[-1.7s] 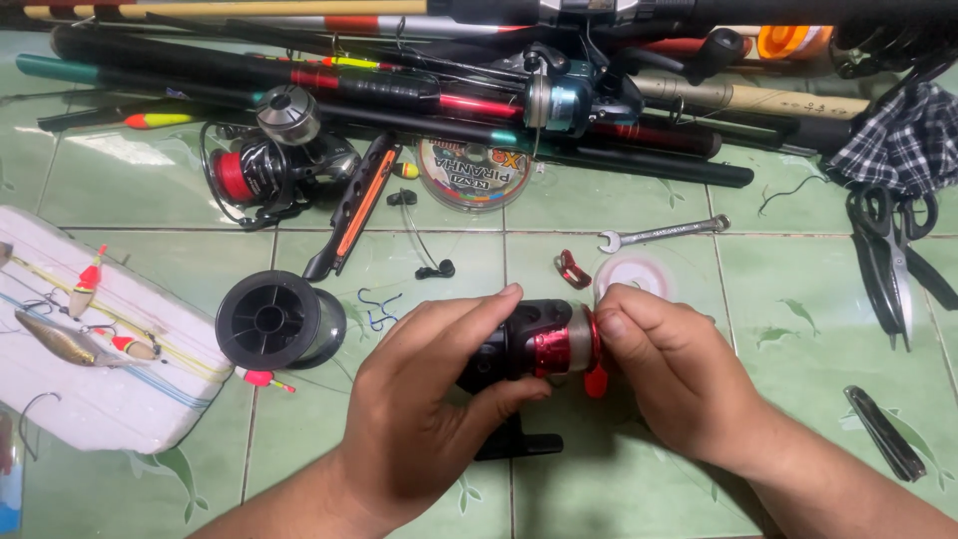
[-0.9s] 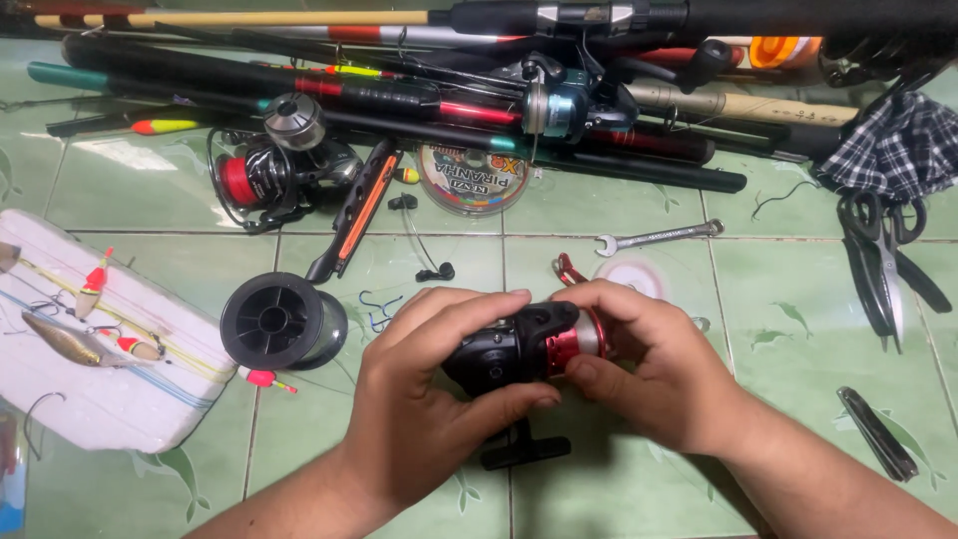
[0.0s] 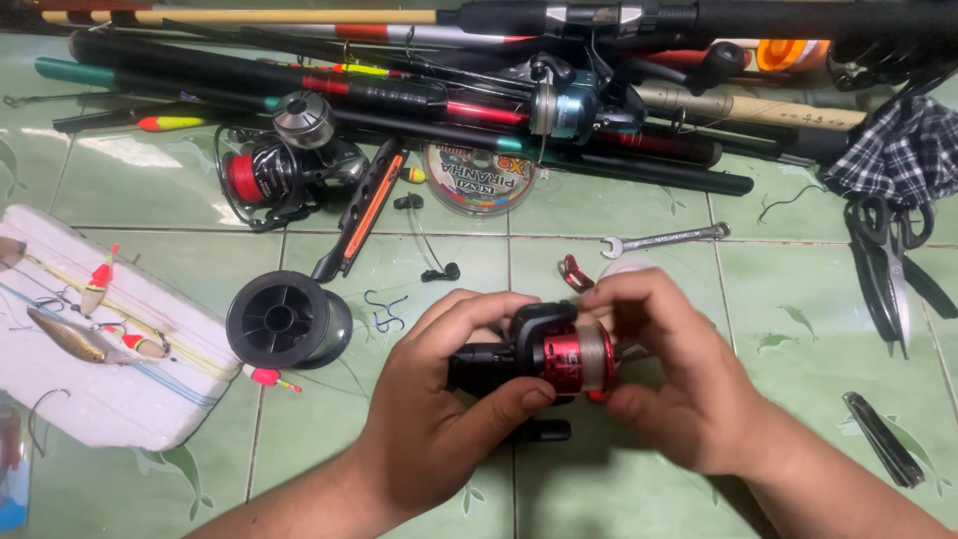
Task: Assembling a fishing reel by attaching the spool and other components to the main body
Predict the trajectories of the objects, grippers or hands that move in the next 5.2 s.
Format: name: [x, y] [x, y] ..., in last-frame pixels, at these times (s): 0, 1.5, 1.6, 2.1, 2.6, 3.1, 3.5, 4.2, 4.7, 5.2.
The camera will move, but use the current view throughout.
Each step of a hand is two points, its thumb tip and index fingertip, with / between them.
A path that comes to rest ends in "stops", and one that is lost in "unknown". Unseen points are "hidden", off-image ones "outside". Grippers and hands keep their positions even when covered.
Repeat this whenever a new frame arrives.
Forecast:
black fishing reel with red spool: [536, 358] [532, 343] [530, 341] [517, 333] [516, 333] [519, 334] [511, 333] [513, 334] [537, 358] [537, 361]
left hand: [546, 394]/[538, 314] [553, 384]/[536, 299] [547, 382]/[533, 297] [521, 355]/[519, 288] [524, 357]/[519, 291] [529, 361]/[523, 293] [516, 347]/[521, 295] [521, 353]/[519, 290] [564, 414]/[540, 307] [561, 412]/[543, 312]
right hand: [610, 397]/[588, 303] [605, 347]/[575, 322] [600, 356]/[574, 315] [601, 391]/[613, 265] [589, 382]/[575, 311] [586, 371]/[566, 309] [576, 355]/[565, 322] [582, 377]/[568, 306] [598, 336]/[569, 346] [586, 396]/[574, 340]

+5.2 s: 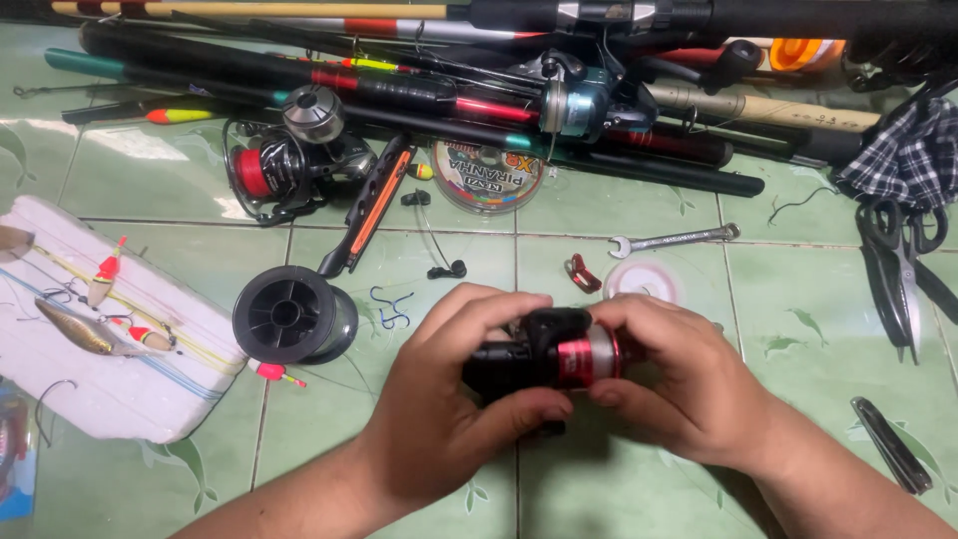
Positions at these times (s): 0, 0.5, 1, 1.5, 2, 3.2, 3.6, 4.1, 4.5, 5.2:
black fishing reel with red spool: [543, 359] [541, 357] [542, 357] [542, 357] [539, 353] [543, 355] [545, 359] [551, 369] [547, 362] [455, 297]
left hand: [567, 412]/[550, 310] [564, 408]/[549, 309] [562, 410]/[544, 306] [565, 411]/[548, 309] [560, 402]/[546, 304] [568, 410]/[550, 307] [568, 413]/[550, 312] [576, 423]/[557, 316] [570, 413]/[552, 312] [464, 333]/[438, 252]
right hand: [592, 396]/[580, 339] [598, 390]/[580, 341] [604, 400]/[587, 346] [605, 387]/[586, 341] [599, 393]/[580, 328] [617, 339]/[603, 386] [609, 372]/[585, 356] [609, 387]/[592, 363] [620, 404]/[593, 327] [770, 267]/[649, 290]

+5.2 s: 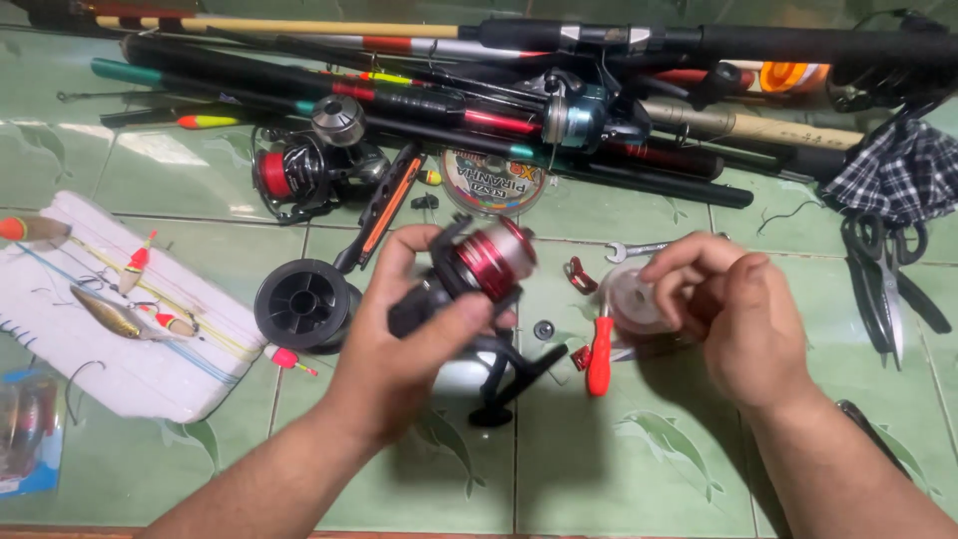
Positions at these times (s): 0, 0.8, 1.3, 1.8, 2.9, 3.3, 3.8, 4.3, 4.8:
black fishing reel with red spool: [467, 281] [450, 262] [465, 277] [498, 301] [528, 339] [547, 316] [561, 316] [548, 313] [497, 265]
black reel crank handle: [493, 389] [493, 389] [500, 404] [568, 410] [546, 397] [544, 400] [492, 416] [496, 404] [476, 363]
left hand: [475, 313]/[452, 241] [456, 299]/[436, 183] [432, 258]/[463, 198] [480, 308]/[514, 228] [527, 422]/[547, 255] [508, 364]/[497, 218] [521, 368]/[530, 272] [517, 354]/[535, 263] [495, 314]/[478, 240]
right hand: [760, 258]/[649, 283] [519, 407]/[477, 353] [528, 398]/[519, 378] [581, 391]/[600, 364] [562, 405]/[575, 381] [593, 366]/[600, 332] [597, 359]/[595, 327] [583, 353]/[579, 315] [547, 368]/[534, 322]

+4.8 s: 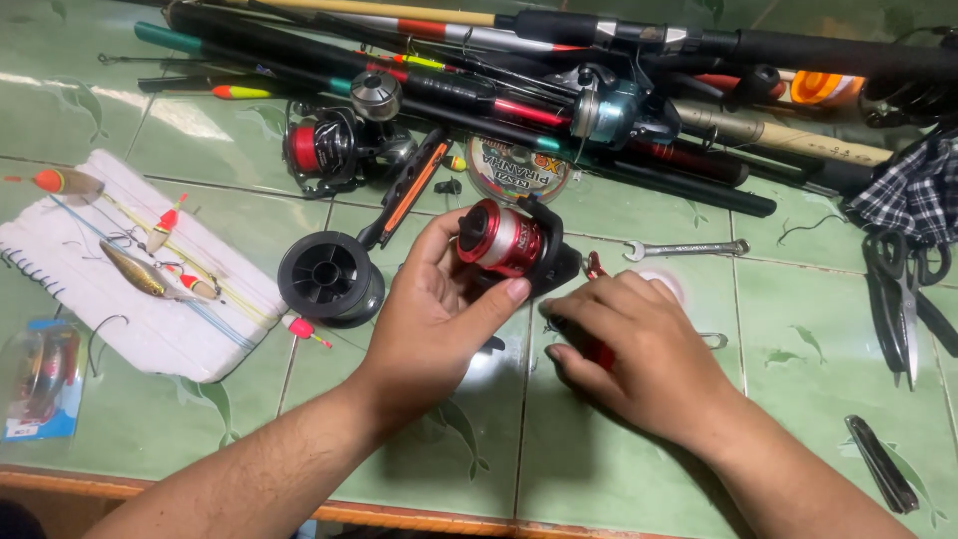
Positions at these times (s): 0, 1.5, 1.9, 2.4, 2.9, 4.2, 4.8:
black fishing reel with red spool: [519, 247] [538, 284] [545, 296] [553, 296] [550, 290] [559, 291] [565, 297]
black reel crank handle: [491, 343] hidden hidden hidden hidden [521, 396] [530, 393]
small black screw cap: [554, 322] [589, 310] hidden hidden hidden hidden [606, 308]
left hand: [515, 295]/[503, 221] [542, 335]/[531, 258] [553, 357]/[539, 265] [559, 365]/[544, 272] [554, 358]/[538, 265] [558, 356]/[556, 277] [544, 317]/[566, 287]
right hand: [560, 356]/[550, 308] [605, 329]/[588, 305] [606, 321]/[614, 287] [594, 323]/[610, 303] [598, 328]/[604, 301] [589, 334]/[621, 324] [600, 332]/[619, 306]

